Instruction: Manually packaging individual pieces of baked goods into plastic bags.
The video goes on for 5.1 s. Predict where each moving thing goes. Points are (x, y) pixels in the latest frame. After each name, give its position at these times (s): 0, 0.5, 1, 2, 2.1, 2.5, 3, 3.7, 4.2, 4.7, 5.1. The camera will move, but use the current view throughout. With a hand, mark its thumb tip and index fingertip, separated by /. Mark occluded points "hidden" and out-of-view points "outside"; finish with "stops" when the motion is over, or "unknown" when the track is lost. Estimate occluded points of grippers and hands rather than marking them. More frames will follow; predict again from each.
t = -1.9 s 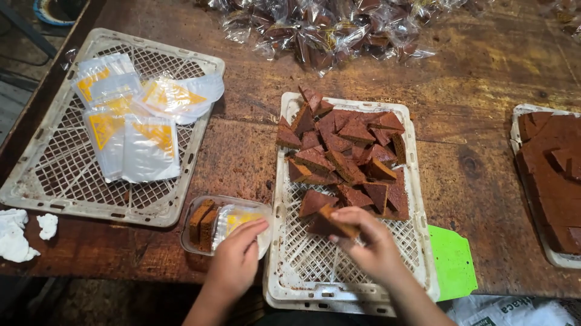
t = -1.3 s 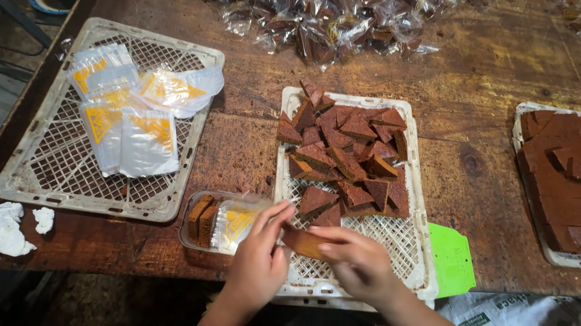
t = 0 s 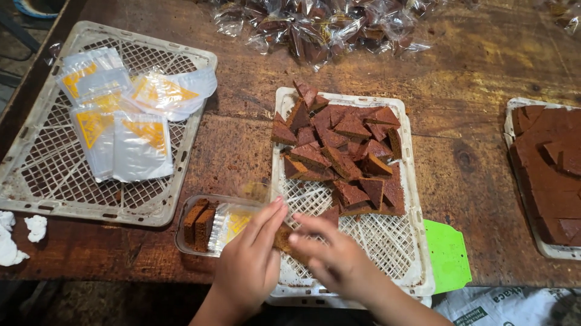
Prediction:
triangular brown cake piece: (289, 241) (333, 150) hidden hidden hidden hidden hidden hidden hidden hidden hidden
triangular brown cake piece: (330, 216) (330, 216) (328, 217) (299, 238) (309, 255) (336, 113) hidden hidden hidden hidden hidden
triangular brown cake piece: hidden hidden hidden hidden hidden hidden (342, 218) (339, 248) (281, 243) (333, 252) (342, 239)
clear bag with yellow print: (272, 217) (333, 158) hidden hidden hidden hidden hidden hidden hidden hidden hidden
clear bag with yellow print: hidden (237, 222) (247, 222) (273, 212) (285, 217) (335, 118) hidden hidden hidden hidden hidden
clear bag with yellow print: hidden hidden hidden hidden hidden (238, 222) (244, 223) (243, 224) (250, 226) (260, 222) (344, 252)
left hand: (267, 247)/(285, 208) (268, 240)/(264, 217) (252, 245)/(259, 241) (282, 251)/(291, 212) (287, 248)/(303, 216) (270, 245)/(263, 228) (266, 249)/(259, 238) (260, 247)/(255, 247) (257, 250)/(272, 218) (289, 261)/(305, 238) (358, 307)/(379, 297)
right hand: (310, 256)/(294, 240) (376, 217)/(365, 173) (322, 232)/(323, 206) (313, 253)/(309, 249) (309, 259)/(309, 257) (367, 213)/(368, 168) (348, 225)/(351, 204) (344, 253)/(342, 236) (306, 253)/(285, 242) (355, 266)/(350, 257) (357, 263)/(361, 242)

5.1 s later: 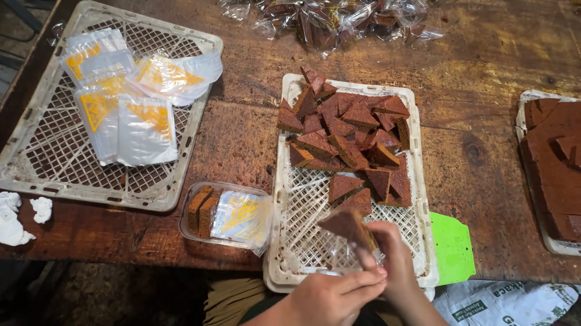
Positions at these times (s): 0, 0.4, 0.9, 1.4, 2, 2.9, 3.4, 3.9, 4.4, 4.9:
triangular brown cake piece: (343, 186) (343, 186) (336, 199) (291, 228) (310, 216) hidden hidden hidden hidden hidden
triangular brown cake piece: (357, 202) (357, 202) (357, 202) (357, 202) (357, 202) (357, 202) (356, 231) (322, 172) (246, 92) (246, 92)
triangular brown cake piece: hidden hidden (381, 177) (381, 177) (381, 177) (381, 177) (381, 177) (381, 177) (359, 196) (341, 219)
clear bag with yellow print: (241, 217) (247, 214) (251, 216) (263, 214) (321, 220) hidden hidden hidden hidden hidden
clear bag with yellow print: hidden hidden hidden hidden (240, 214) (303, 209) (316, 242) (337, 178) (253, 85) (253, 85)
clear bag with yellow print: hidden hidden hidden hidden hidden hidden (240, 210) (240, 210) (248, 211) (269, 231)
left hand: (363, 293)/(385, 285) (265, 243)/(257, 246) (233, 229)/(244, 216) (259, 237)/(275, 203) (327, 283)/(348, 262) (270, 216)/(278, 214) (302, 253)/(322, 219) (262, 220)/(255, 206) (244, 220)/(245, 221) (267, 229)/(281, 206)
right hand: (362, 251)/(367, 231) (372, 207)/(361, 184) (346, 211)/(343, 199) (320, 244)/(291, 234) (324, 238)/(324, 205) (378, 197)/(385, 164) (367, 254)/(360, 233) (430, 203)/(415, 179) (365, 209)/(367, 200) (364, 239)/(351, 214)

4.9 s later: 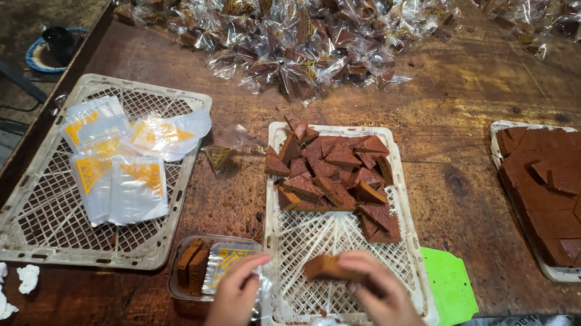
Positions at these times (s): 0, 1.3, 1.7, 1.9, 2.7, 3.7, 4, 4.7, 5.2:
triangular brown cake piece: hidden (316, 259) (282, 276) (326, 277) hidden hidden hidden hidden hidden
triangular brown cake piece: hidden hidden hidden hidden hidden (309, 241) (287, 259) hidden hidden
triangular brown cake piece: hidden hidden hidden hidden hidden (311, 218) (311, 218) (294, 241) (284, 259)
clear bag with yellow print: (231, 266) (237, 265) (269, 268) (325, 289) hidden hidden hidden hidden hidden
clear bag with yellow print: hidden hidden (229, 271) (229, 271) (247, 269) hidden hidden hidden hidden
clear bag with yellow print: hidden hidden hidden hidden hidden (238, 267) (292, 265) hidden hidden
clear bag with yellow print: hidden hidden hidden hidden hidden hidden (233, 274) (248, 275) (292, 267)
left hand: (259, 282)/(272, 255) (255, 274)/(254, 269) (274, 289)/(286, 254) (300, 304)/(313, 288) (259, 295)/(276, 267) (251, 289)/(260, 268) (288, 308)/(309, 288) (253, 297)/(262, 282) (294, 313)/(312, 285)
right hand: (354, 288)/(338, 262) (327, 266)/(319, 244) (301, 296)/(287, 282) (337, 276)/(317, 258) (338, 272)/(330, 254) (316, 255)/(309, 240) (302, 278)/(297, 268) (305, 256)/(306, 236) (301, 276)/(303, 261)

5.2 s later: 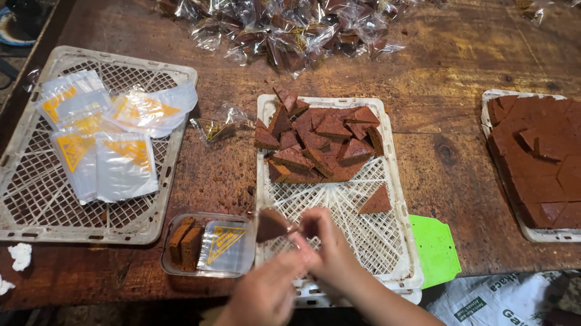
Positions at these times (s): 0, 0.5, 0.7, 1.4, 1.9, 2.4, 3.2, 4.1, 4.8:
triangular brown cake piece: (377, 201) (374, 203) (336, 202) (306, 199) hidden hidden hidden hidden hidden
triangular brown cake piece: hidden hidden (354, 151) (354, 151) (349, 160) (278, 217) hidden hidden hidden
clear bag with yellow print: (223, 246) (227, 241) (228, 241) (307, 219) hidden hidden hidden hidden hidden
clear bag with yellow print: hidden hidden hidden (223, 244) (225, 239) (283, 230) hidden hidden hidden
clear bag with yellow print: hidden hidden hidden hidden hidden (219, 245) (230, 236) hidden hidden
left hand: (284, 276)/(301, 249) (250, 263)/(248, 254) (253, 258)/(248, 261) (262, 266)/(266, 253) (242, 265)/(244, 262) (283, 275)/(304, 251) (246, 255)/(259, 231) (238, 263)/(244, 252) (242, 256)/(241, 254)
right hand: (290, 242)/(292, 227) (379, 192)/(388, 194) (345, 215)/(343, 190) (331, 223)/(305, 205) (342, 172)/(351, 167) (299, 240)/(288, 229) (315, 194)/(311, 190) (290, 191)/(290, 173) (345, 207)/(348, 182)

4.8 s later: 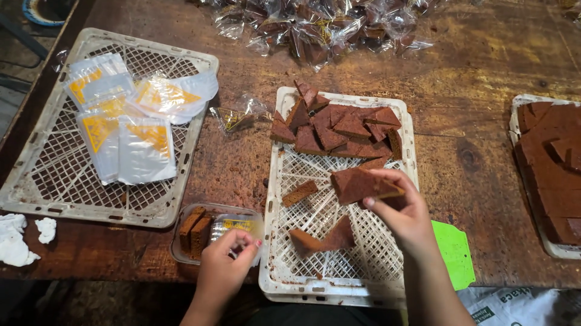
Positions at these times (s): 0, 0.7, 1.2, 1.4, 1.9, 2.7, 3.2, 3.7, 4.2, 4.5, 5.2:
triangular brown cake piece: (363, 185) (362, 34) hidden hidden hidden hidden hidden hidden hidden hidden hidden
triangular brown cake piece: (307, 241) (307, 241) (306, 233) (271, 251) (327, 224) (302, 235) hidden hidden hidden hidden hidden
triangular brown cake piece: (300, 193) (300, 193) (300, 193) (300, 193) (300, 193) (300, 193) (317, 197) (333, 201) (345, 194) (354, 191) (317, 248)
clear bag with yellow print: (240, 232) (350, 55) hidden hidden hidden hidden hidden hidden hidden hidden hidden
clear bag with yellow print: hidden (230, 235) (246, 241) (253, 219) (238, 241) (292, 236) hidden hidden hidden hidden hidden
clear bag with yellow print: hidden hidden hidden hidden hidden hidden hidden (245, 236) (245, 239) (247, 240) (273, 219)
left hand: (255, 247)/(255, 245) (264, 254)/(264, 244) (247, 244)/(251, 232) (252, 245)/(261, 209) (214, 241)/(219, 227) (301, 271)/(325, 243) (260, 217)/(256, 205) (243, 235)/(248, 227) (243, 239)/(246, 233) (243, 235)/(247, 225) (294, 264)/(313, 232)
right hand: (363, 206)/(369, 181) (359, 223)/(350, 204) (317, 238)/(313, 230) (296, 257)/(276, 243) (339, 236)/(336, 213) (309, 255)/(310, 240) (310, 212)/(290, 196) (333, 205)/(329, 192) (348, 202)/(351, 187) (359, 199)/(365, 181) (310, 264)/(306, 247)

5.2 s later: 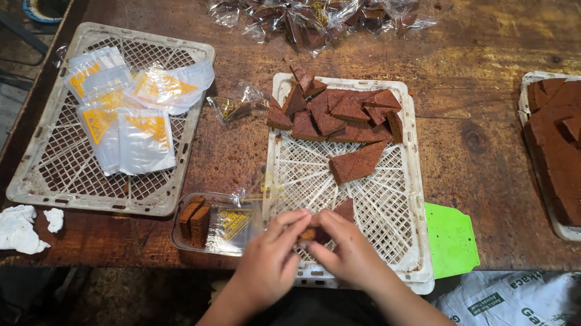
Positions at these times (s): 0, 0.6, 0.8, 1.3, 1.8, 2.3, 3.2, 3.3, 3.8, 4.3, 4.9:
triangular brown cake piece: (310, 231) (299, 229) (341, 150) hidden hidden hidden hidden hidden hidden hidden hidden
triangular brown cake piece: (344, 211) (344, 211) (344, 211) (346, 221) (311, 211) hidden hidden hidden hidden hidden hidden
triangular brown cake piece: hidden hidden hidden hidden hidden (341, 175) (304, 203) (324, 228) hidden hidden hidden
triangular brown cake piece: hidden hidden hidden hidden hidden hidden hidden hidden (356, 227) (311, 218) hidden
triangular brown cake piece: hidden hidden hidden hidden hidden hidden (377, 226) (377, 226) (377, 226) (377, 226) (371, 237)
clear bag with yellow print: (268, 204) (307, 236) (343, 162) hidden hidden hidden hidden hidden hidden hidden hidden
clear bag with yellow print: hidden (228, 226) (228, 226) (236, 220) (312, 223) hidden hidden hidden hidden hidden hidden
clear bag with yellow print: hidden hidden hidden hidden (234, 224) (235, 220) (305, 215) (325, 238) hidden hidden hidden
clear bag with yellow print: hidden hidden hidden hidden hidden hidden (232, 221) (232, 221) (242, 218) (309, 218) hidden
clear bag with yellow print: hidden hidden hidden hidden hidden hidden hidden hidden hidden (238, 222) (270, 223)
left hand: (289, 247)/(307, 215) (304, 277)/(333, 260) (267, 229)/(266, 216) (251, 237)/(262, 220) (310, 263)/(330, 245) (255, 239)/(257, 240) (313, 261)/(330, 246) (306, 260)/(314, 247) (241, 241)/(251, 231) (323, 255)/(338, 232) (299, 241)/(312, 232)
right hand: (304, 247)/(301, 231) (313, 243)/(311, 223) (377, 214)/(369, 190) (348, 237)/(339, 204) (327, 229)/(318, 211) (340, 191)/(335, 158) (313, 239)/(315, 209) (343, 237)/(316, 212) (353, 229)/(353, 220) (341, 240)/(320, 222) (369, 248)/(384, 243)

